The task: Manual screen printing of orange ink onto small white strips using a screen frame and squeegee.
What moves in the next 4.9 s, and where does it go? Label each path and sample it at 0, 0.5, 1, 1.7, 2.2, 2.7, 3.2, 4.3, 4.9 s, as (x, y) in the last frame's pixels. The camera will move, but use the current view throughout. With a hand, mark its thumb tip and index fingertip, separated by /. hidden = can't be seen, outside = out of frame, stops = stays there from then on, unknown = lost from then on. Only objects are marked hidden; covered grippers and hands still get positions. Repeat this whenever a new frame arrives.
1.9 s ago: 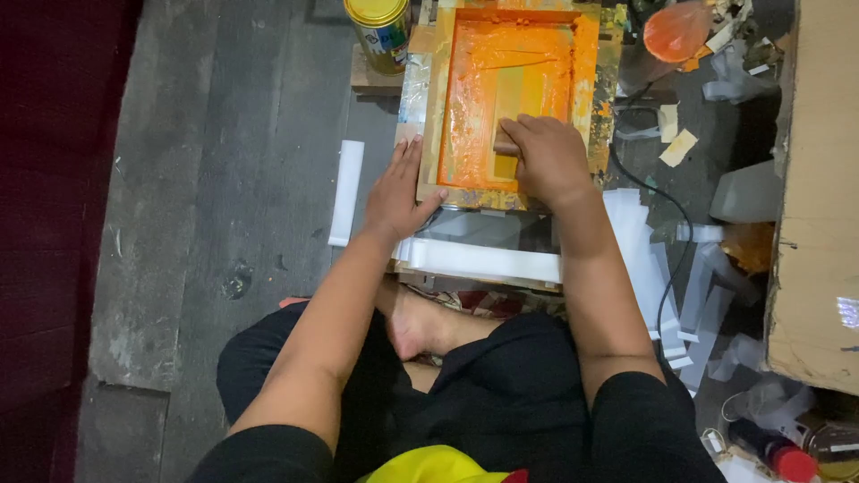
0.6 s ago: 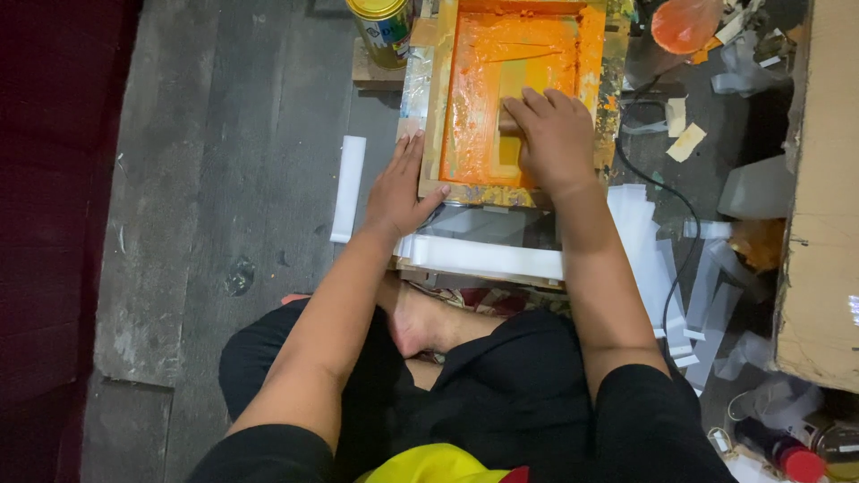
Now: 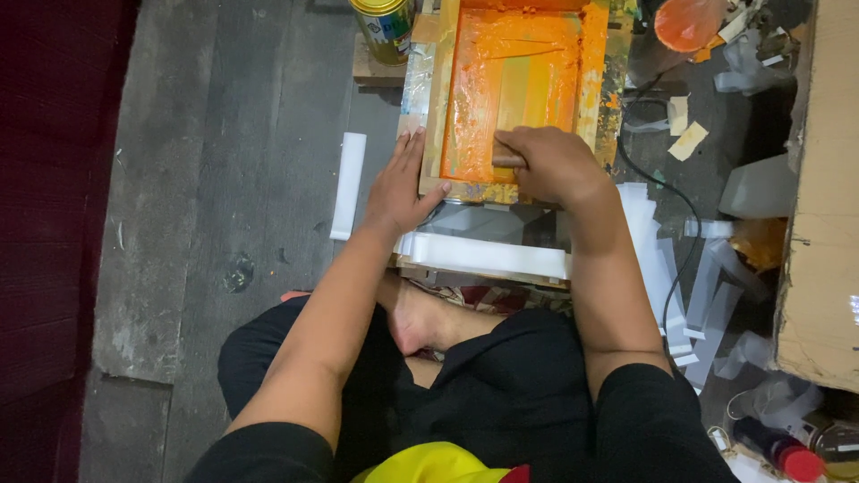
small wooden squeegee: (519, 153) (514, 176) (513, 172) (519, 141) (514, 156) (521, 119) (515, 166) (515, 132) (505, 154)
right hand: (524, 168)/(498, 136) (524, 192)/(492, 165) (523, 184)/(490, 166) (519, 158)/(500, 116) (522, 159)/(501, 146) (518, 137)/(515, 96) (513, 183)/(503, 151) (521, 142)/(503, 112) (510, 163)/(488, 136)

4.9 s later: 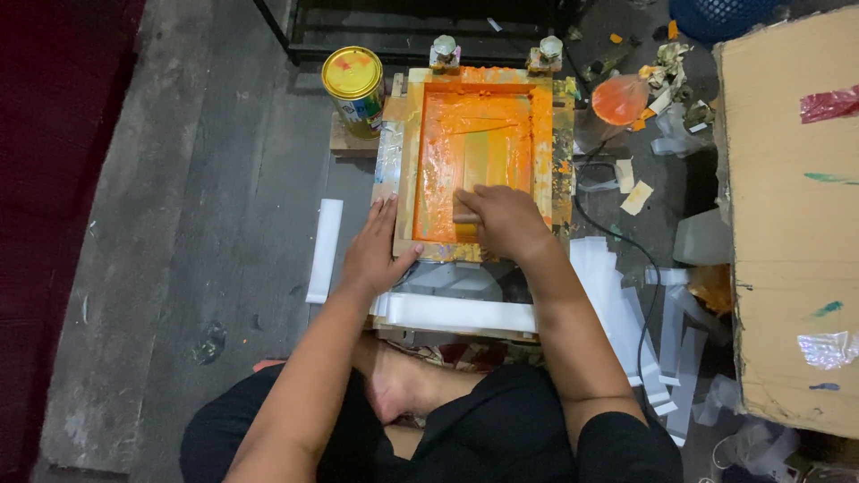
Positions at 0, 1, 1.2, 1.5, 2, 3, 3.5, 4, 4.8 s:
small wooden squeegee: (475, 211) (478, 219) (477, 236) (477, 197) (478, 219) (544, 235) stops
left hand: (421, 247)/(395, 199) (422, 247)/(395, 199) (421, 247)/(395, 201) (421, 248)/(395, 200) (420, 246)/(394, 198) (430, 255)/(393, 195) stops
right hand: (480, 218)/(458, 195) (487, 234)/(466, 201) (485, 249)/(467, 233) (486, 208)/(470, 189) (486, 232)/(467, 210) (547, 244)/(526, 219) (535, 256)/(520, 217) (515, 267)/(519, 213) (513, 264)/(516, 217)

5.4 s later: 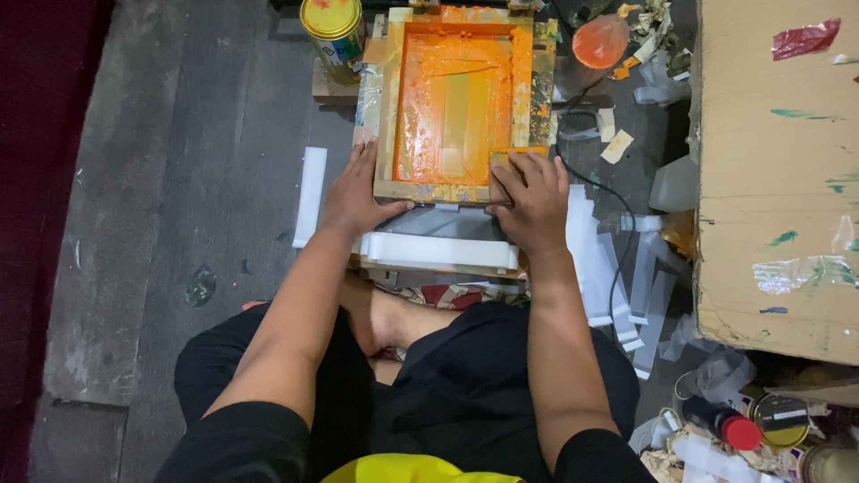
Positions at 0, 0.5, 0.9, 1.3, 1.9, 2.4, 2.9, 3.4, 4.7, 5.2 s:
small wooden squeegee: (517, 176) (517, 174) (519, 167) (522, 157) (530, 143) (536, 137) (539, 139) (540, 143) (527, 199) (527, 199)
wooden screen frame with orange ink: (454, 106) (454, 106) (453, 102) (452, 96) (454, 88) (456, 89) (459, 89) (464, 93) (455, 127) (455, 127)
translucent white strip: (447, 208) (447, 208) (447, 208) (447, 208) (447, 208) (447, 208) (462, 206) (458, 206) (410, 445) outside
left hand: (411, 205)/(376, 138) (412, 205)/(376, 140) (412, 203)/(375, 142) (415, 206)/(377, 146) (410, 206)/(380, 149) (407, 193)/(400, 181) (453, 217)/(456, 182) (436, 224)/(442, 206) (362, 321)/(366, 294) (395, 334)/(388, 313)
right hand: (487, 204)/(490, 169) (489, 201)/(491, 170) (494, 196)/(496, 167) (489, 186)/(503, 162) (490, 176)/(512, 146) (490, 170)/(515, 136) (490, 172)/(514, 138) (489, 174)/(510, 139) (405, 348)/(399, 269) (403, 329)/(383, 294)

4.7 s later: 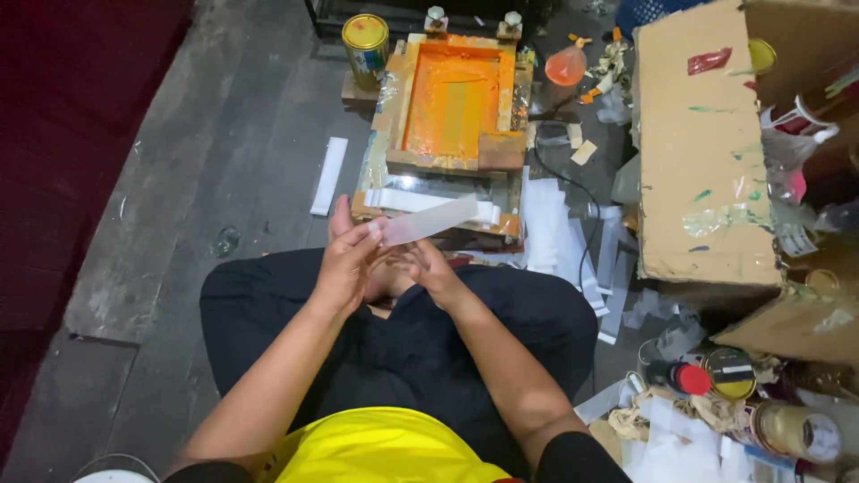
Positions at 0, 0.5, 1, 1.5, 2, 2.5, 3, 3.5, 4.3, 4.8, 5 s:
translucent white strip: (427, 221) (447, 256) (433, 252) (369, 237) (381, 237) (393, 230) (416, 228) (417, 199) (448, 222) (418, 218) (406, 225)
left hand: (379, 235)/(382, 222) (401, 259)/(396, 247) (369, 244)/(363, 233) (310, 226)/(301, 214) (333, 243)/(326, 230) (334, 247)/(337, 230) (365, 233)/(356, 220) (358, 215)/(351, 207) (399, 246)/(391, 235) (370, 236)/(361, 223) (361, 239)/(352, 225)
right hand: (407, 271)/(406, 223) (409, 250)/(394, 229) (432, 237)/(417, 219) (432, 236)/(421, 227) (439, 233)/(438, 224) (459, 232)/(451, 227) (488, 229)/(477, 191) (476, 216)/(453, 194) (428, 227)/(426, 226) (455, 213)/(450, 205) (456, 217)/(451, 211)

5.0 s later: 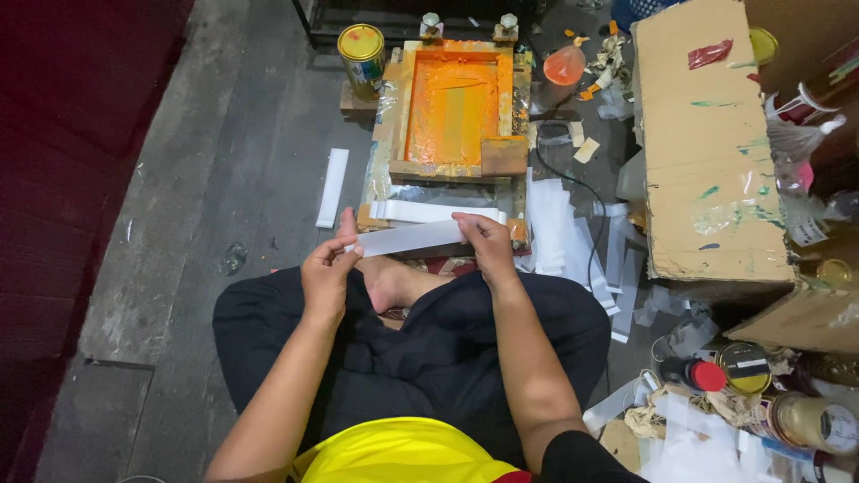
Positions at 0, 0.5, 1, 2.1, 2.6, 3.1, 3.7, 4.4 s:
translucent white strip: (412, 237) (383, 251) (339, 212) (345, 184) (351, 188) (354, 194) stops
left hand: (364, 250)/(354, 236) (332, 263)/(326, 247) (302, 233)/(298, 220) (344, 222)/(344, 218) (351, 223)/(347, 220) (356, 227)/(350, 223) (348, 234)/(347, 242) (351, 232)/(346, 220)
right hand: (459, 221)/(454, 215) (440, 247)/(437, 240) (388, 186)/(386, 178) (353, 150)/(350, 152) (358, 166)/(352, 156) (354, 181)/(354, 159) (359, 179)/(354, 158) (352, 183)/(358, 166)

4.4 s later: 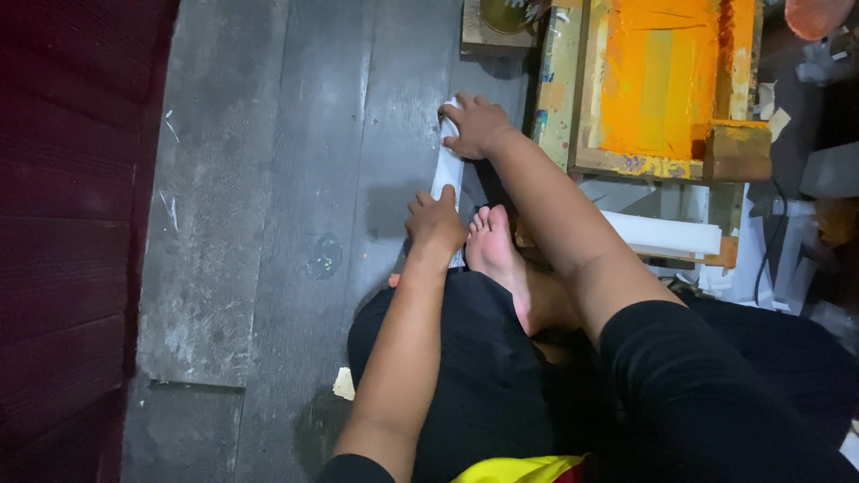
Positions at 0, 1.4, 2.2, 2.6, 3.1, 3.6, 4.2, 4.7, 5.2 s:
translucent white strip: (448, 164) (451, 161) (450, 161) (449, 162) (450, 164) (458, 170) (450, 223) stops
left hand: (458, 226)/(450, 208) (468, 214)/(456, 198) (459, 230)/(447, 231) (461, 228)/(449, 230) (460, 230)/(448, 232) (456, 225)/(443, 223) (428, 229)/(404, 244) (497, 302)/(493, 274) (537, 289)/(542, 246)
right hand: (442, 140)/(446, 109) (443, 143)/(446, 109) (442, 146)/(444, 108) (443, 145)/(444, 108) (450, 144)/(444, 110) (447, 126)/(443, 98) (598, 274)/(596, 250) (629, 267)/(632, 241) (591, 264)/(595, 234)

